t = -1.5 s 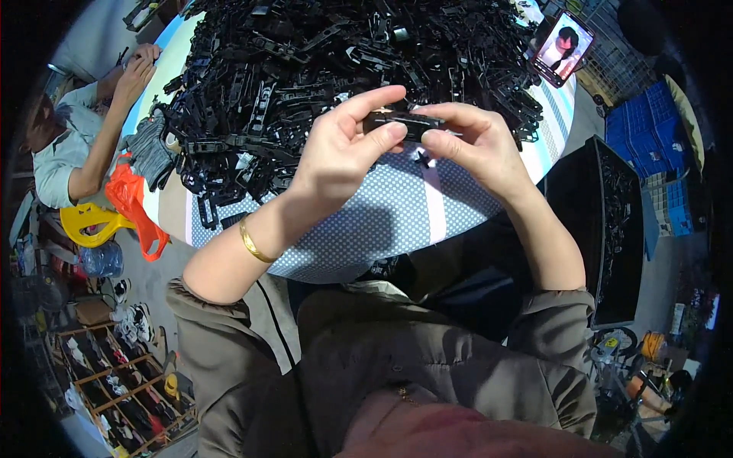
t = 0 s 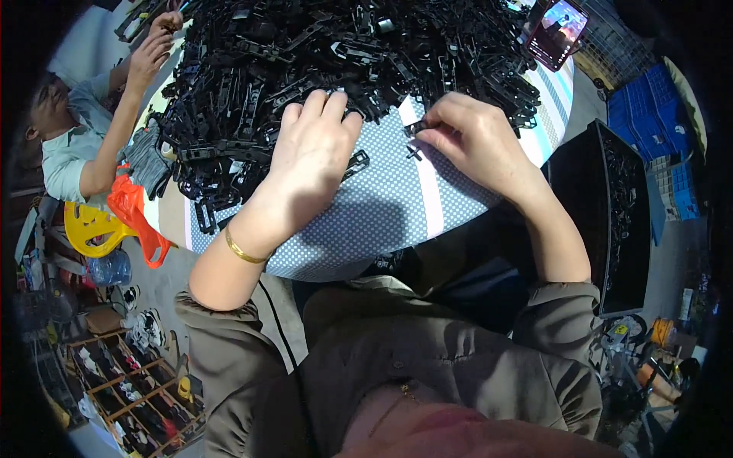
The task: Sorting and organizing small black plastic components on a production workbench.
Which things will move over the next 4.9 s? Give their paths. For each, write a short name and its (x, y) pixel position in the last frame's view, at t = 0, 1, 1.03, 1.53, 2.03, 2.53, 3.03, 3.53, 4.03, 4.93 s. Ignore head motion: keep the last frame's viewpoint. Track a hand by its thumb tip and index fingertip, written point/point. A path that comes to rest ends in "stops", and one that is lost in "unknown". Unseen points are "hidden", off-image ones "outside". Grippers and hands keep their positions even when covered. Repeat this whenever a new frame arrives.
long black plastic lever: hidden (376, 103) (379, 111) (390, 108) (391, 107) (375, 95) (393, 108) (401, 116) (405, 130) (390, 107)
small black plastic buckle: (417, 127) (407, 117) (411, 114) (415, 107) (420, 107) (425, 96) (415, 108) (421, 118) (424, 132) hidden
left hand: (339, 138)/(351, 116) (363, 92)/(361, 83) (364, 91)/(363, 87) (382, 115)/(387, 93) (379, 126)/(380, 85) (357, 96)/(355, 78) (373, 108)/(385, 86) (394, 123)/(398, 98) (399, 132)/(403, 108) (369, 108)/(379, 86)
right hand: (430, 137)/(433, 122) (418, 127)/(421, 118) (418, 125)/(421, 117) (417, 120)/(426, 126) (427, 121)/(437, 117) (436, 109)/(442, 105) (417, 113)/(423, 118) (426, 54)/(432, 50) outside (408, 111)/(406, 97)

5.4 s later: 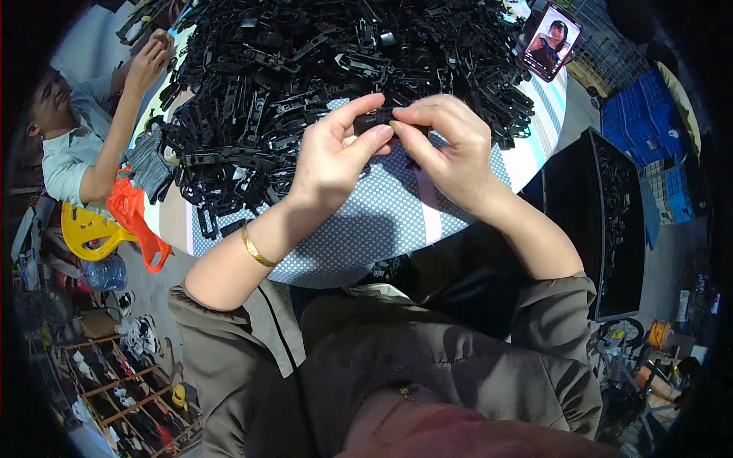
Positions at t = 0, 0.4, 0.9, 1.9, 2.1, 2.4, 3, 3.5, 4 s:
long black plastic lever: (380, 120) (390, 124) (441, 242) hidden hidden hidden hidden hidden hidden
long black plastic lever: hidden hidden hidden (361, 98) (369, 99) (387, 121) (396, 132) (391, 136) (392, 141)
small black plastic buckle: hidden hidden (415, 136) (415, 150) (415, 152) (436, 119) (414, 133) (412, 140) (411, 146)
left hand: (384, 128)/(378, 100) (383, 131)/(386, 96) (333, 94)/(334, 79) (352, 99)/(351, 79) (354, 102)/(355, 85) (374, 128)/(377, 107) (390, 141)/(392, 119) (391, 135)/(401, 112) (390, 136)/(395, 118)
right hand: (403, 126)/(402, 114) (407, 139)/(398, 119) (445, 263)/(437, 239) (422, 175)/(416, 153) (426, 171)/(422, 153) (462, 132)/(454, 116) (440, 150)/(427, 131) (419, 168)/(403, 150) (369, 15)/(392, 16)

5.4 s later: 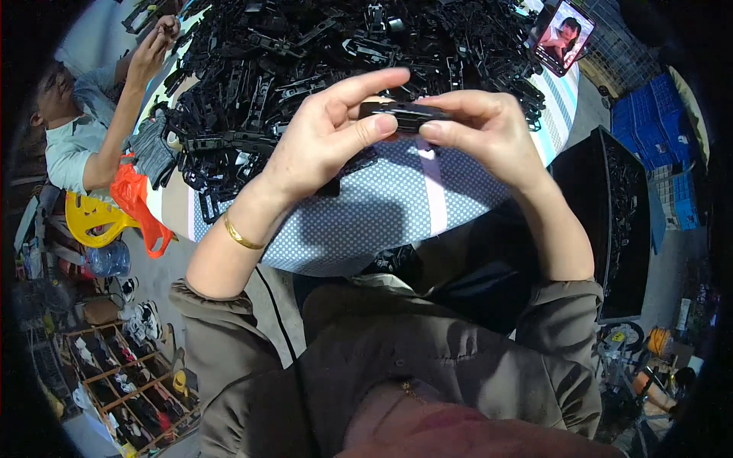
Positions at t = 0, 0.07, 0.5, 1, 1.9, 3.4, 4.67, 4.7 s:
long black plastic lever: (403, 116) (419, 117) hidden hidden hidden hidden hidden hidden
long black plastic lever: hidden hidden hidden hidden (363, 96) (408, 114) (413, 109) (412, 109)
small black plastic buckle: hidden hidden hidden hidden (409, 109) (424, 113) (435, 110) (434, 111)
left hand: (394, 125)/(398, 74) (395, 125)/(399, 67) (336, 140)/(337, 108) (379, 113)/(386, 88) (355, 98)/(359, 76) (393, 110)/(408, 101) (376, 102)/(397, 95) (377, 104)/(396, 95)
right hand: (425, 134)/(416, 109) (438, 136)/(430, 111) (430, 176)/(433, 149) unknown

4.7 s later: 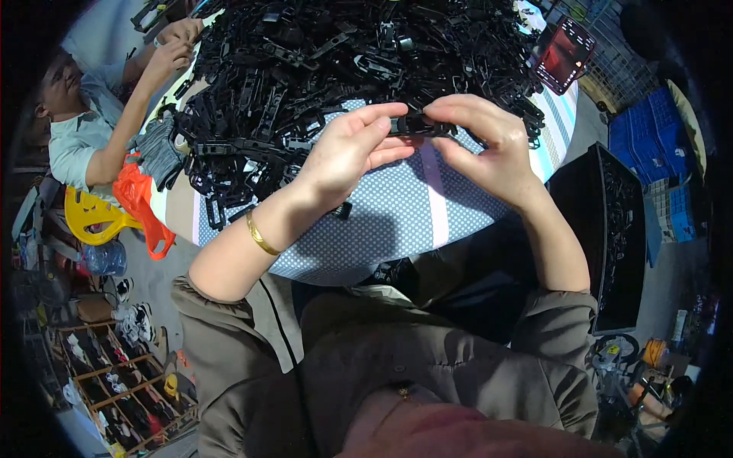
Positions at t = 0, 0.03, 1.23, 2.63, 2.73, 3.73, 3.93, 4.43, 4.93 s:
long black plastic lever: (419, 125) (418, 125) (454, 240) hidden hidden hidden hidden hidden hidden
long black plastic lever: hidden hidden hidden hidden hidden (416, 151) (411, 141) (411, 117) (420, 140)
left hand: (384, 117)/(404, 111) (385, 119)/(403, 111) (322, 179)/(301, 79) (403, 129)/(388, 84) (390, 124)/(381, 90) (394, 166)/(400, 144) (416, 149)/(418, 121) (392, 116)/(406, 105) (401, 130)/(411, 126)
right hand: (444, 140)/(431, 111) (442, 141)/(430, 113) (465, 243)/(456, 225) (434, 185)/(436, 157) (427, 198)/(429, 170) (444, 98)/(450, 77) (434, 134)/(438, 118) (476, 167)/(459, 147) (465, 160)/(457, 141)

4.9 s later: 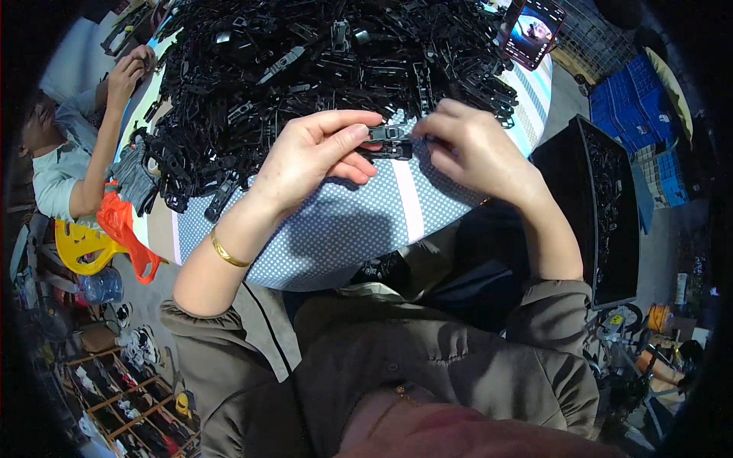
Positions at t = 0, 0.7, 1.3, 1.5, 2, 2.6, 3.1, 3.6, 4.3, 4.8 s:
long black plastic lever: (384, 134) (359, 98) (365, 105) (366, 111) (373, 115) (373, 116) (378, 123) (369, 130) (392, 147) (375, 113)
small black plastic buckle: hidden hidden (418, 111) (416, 111) (414, 112) (400, 124) (396, 123) (401, 134) (409, 150) hidden
left hand: (361, 127)/(374, 121) (327, 100)/(344, 91) (332, 104)/(348, 94) (337, 107)/(353, 98) (344, 113)/(361, 102) (347, 115)/(362, 101) (354, 125)/(369, 108) (362, 130)/(370, 110) (376, 145)/(393, 126) (343, 113)/(361, 97)
right hand: (434, 149)/(424, 131) (423, 153)/(419, 138) (427, 130)/(413, 101) (414, 129)/(404, 94) (413, 124)/(406, 85) (408, 136)/(406, 119) (406, 141)/(399, 114) (391, 143)/(380, 121) (394, 3)/outside (396, 108)/(383, 89)

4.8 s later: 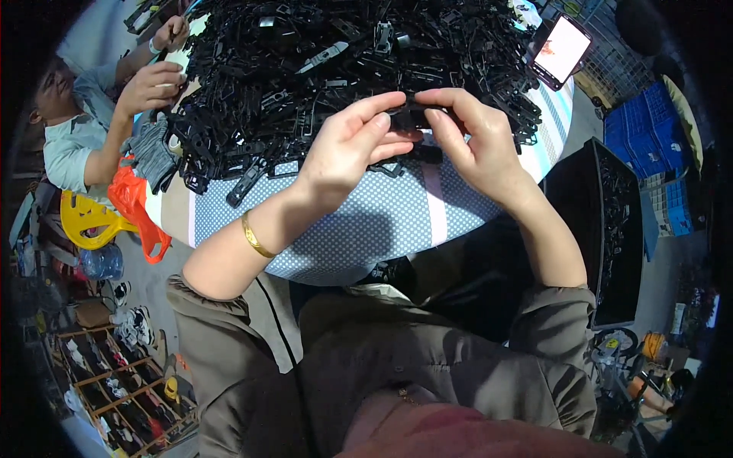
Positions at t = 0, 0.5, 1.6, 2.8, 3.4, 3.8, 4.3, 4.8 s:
long black plastic lever: hidden hidden hidden (356, 63) (378, 86) (391, 103) (395, 109) (400, 119)
small black plastic buckle: hidden hidden hidden hidden (406, 153) (429, 150) (428, 125) (429, 121)
left hand: (379, 113)/(396, 99) (383, 120)/(396, 103) (392, 126)/(397, 89) (352, 78)/(368, 79) (356, 91)/(364, 74) (359, 97)/(370, 83) (366, 104)/(375, 92) (375, 112)/(388, 104)
right hand: (432, 114)/(421, 95) (422, 122)/(424, 105) (419, 141)/(414, 117) (428, 111)/(423, 90) (404, 166)/(413, 141) (430, 159)/(435, 142) (426, 130)/(435, 121) (427, 137)/(424, 105)

